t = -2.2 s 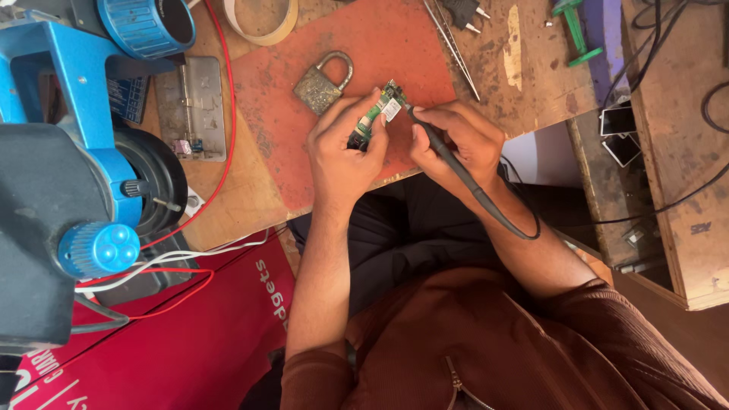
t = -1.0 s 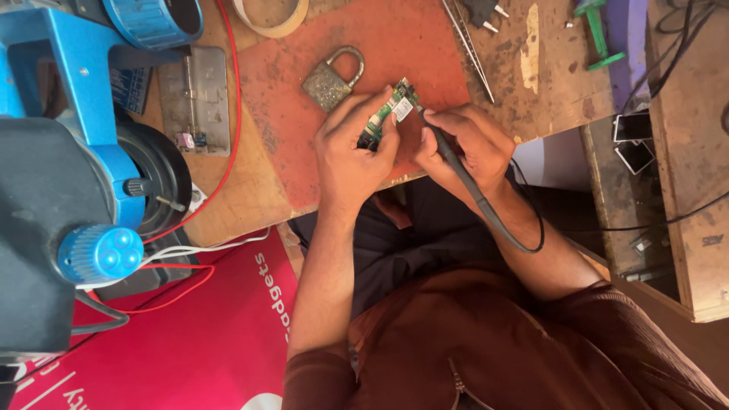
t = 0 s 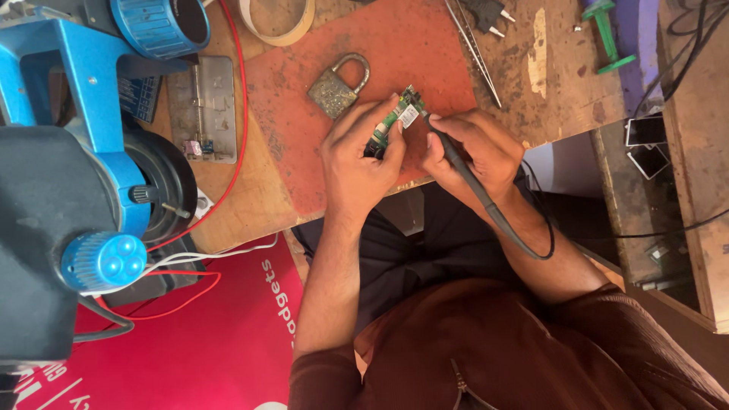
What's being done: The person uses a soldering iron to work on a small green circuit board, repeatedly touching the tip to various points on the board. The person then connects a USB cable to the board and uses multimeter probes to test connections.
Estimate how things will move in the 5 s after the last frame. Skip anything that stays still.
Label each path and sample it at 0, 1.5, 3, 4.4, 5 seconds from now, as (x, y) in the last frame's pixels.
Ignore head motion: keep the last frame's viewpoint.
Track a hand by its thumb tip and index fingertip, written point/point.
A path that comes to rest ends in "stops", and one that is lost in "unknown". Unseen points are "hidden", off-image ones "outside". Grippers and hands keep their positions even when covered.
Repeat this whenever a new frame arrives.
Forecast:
small green circuit board: (392, 123) (393, 121) (396, 124) (481, 219) (485, 239)
black-handled soldering iron: (466, 173) (468, 170) (471, 173) (571, 169) (581, 187)
left hand: (396, 122)/(394, 97) (398, 123)/(395, 95) (400, 124)/(400, 97) (468, 221)/(461, 195) (468, 245)/(461, 211)
right hand: (431, 134)/(437, 118) (434, 134)/(443, 117) (438, 135)/(446, 120) (507, 170)/(542, 131) (513, 196)/(559, 162)

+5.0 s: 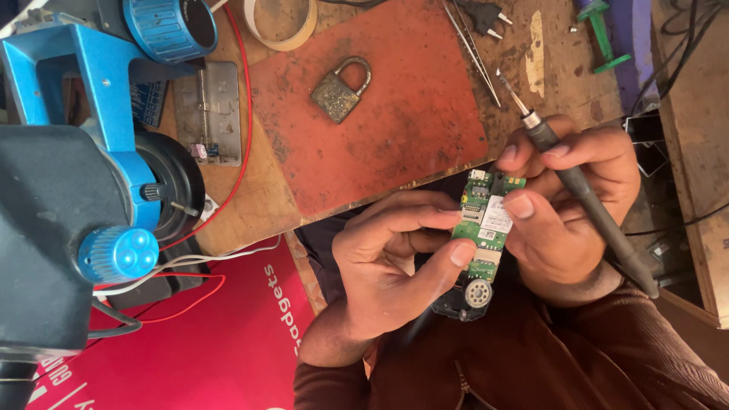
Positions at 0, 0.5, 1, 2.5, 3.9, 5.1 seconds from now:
small green circuit board: (481, 241) (466, 212) (392, 138) (394, 144) (393, 144) (444, 195)
black-handled soldering iron: (579, 187) (562, 177) (491, 179) (486, 172) (486, 173) (525, 157)
left hand: (463, 247)/(456, 213) (446, 218)/(442, 191) (394, 139)/(389, 118) (399, 148)/(398, 124) (400, 145)/(400, 123) (430, 189)/(411, 182)
right hand: (510, 197)/(556, 162) (501, 177)/(537, 142) (453, 149)/(462, 137) (440, 146)/(447, 132) (440, 148)/(445, 133) (503, 117)/(491, 107)

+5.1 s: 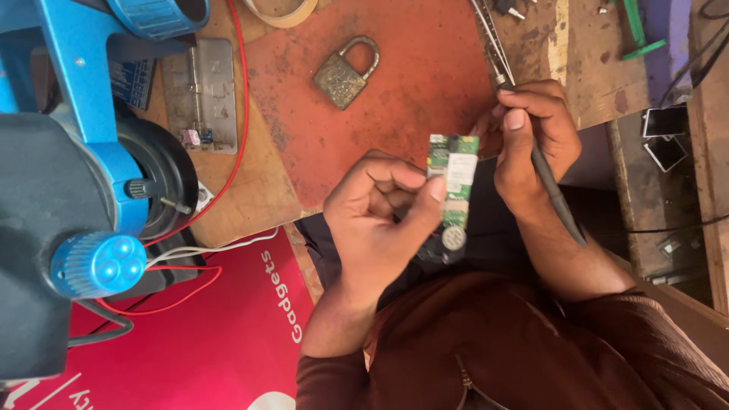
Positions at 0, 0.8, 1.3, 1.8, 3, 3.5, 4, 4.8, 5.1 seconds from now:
small green circuit board: (451, 197) (461, 195) (401, 121) (418, 121) (430, 102) stops
black-handled soldering iron: (536, 157) (540, 164) (505, 159) (520, 117) (481, 196) stops
left hand: (436, 189)/(417, 182) (443, 191)/(419, 185) (386, 135)/(358, 141) (400, 133)/(393, 86) (414, 117)/(413, 91) stops
right hand: (515, 113)/(503, 102) (525, 135)/(510, 112) (444, 167)/(480, 116) (467, 120)/(480, 75) (434, 175)/(438, 160) stops

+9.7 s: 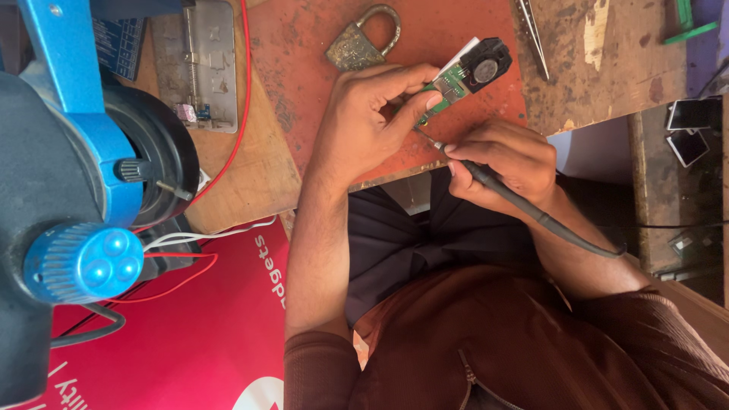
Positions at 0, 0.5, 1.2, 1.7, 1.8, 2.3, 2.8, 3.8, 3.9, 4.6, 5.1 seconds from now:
small green circuit board: (457, 82) (457, 82) (457, 82) (458, 81) (458, 82) (458, 84) (458, 82) (457, 94) (456, 89) (446, 95) (442, 99)
black-handled soldering iron: (497, 186) (497, 187) (497, 185) (497, 186) (497, 187) (494, 187) (496, 187) (496, 189) (496, 190) (496, 197) (494, 204)
left hand: (438, 96)/(443, 66) (439, 95)/(442, 67) (440, 97)/(443, 66) (440, 98)/(442, 67) (439, 97)/(442, 65) (439, 97)/(441, 66) (440, 98)/(443, 67) (438, 105)/(437, 83) (434, 105)/(437, 81) (430, 113)/(430, 81) (426, 118)/(425, 89)
right hand: (446, 160)/(455, 150) (447, 160)/(457, 150) (448, 159)/(457, 150) (448, 158)/(457, 148) (447, 159)/(457, 149) (446, 159)/(456, 149) (447, 160)/(456, 151) (447, 162)/(456, 154) (447, 162)/(457, 152) (446, 169)/(450, 160) (440, 171)/(446, 164)

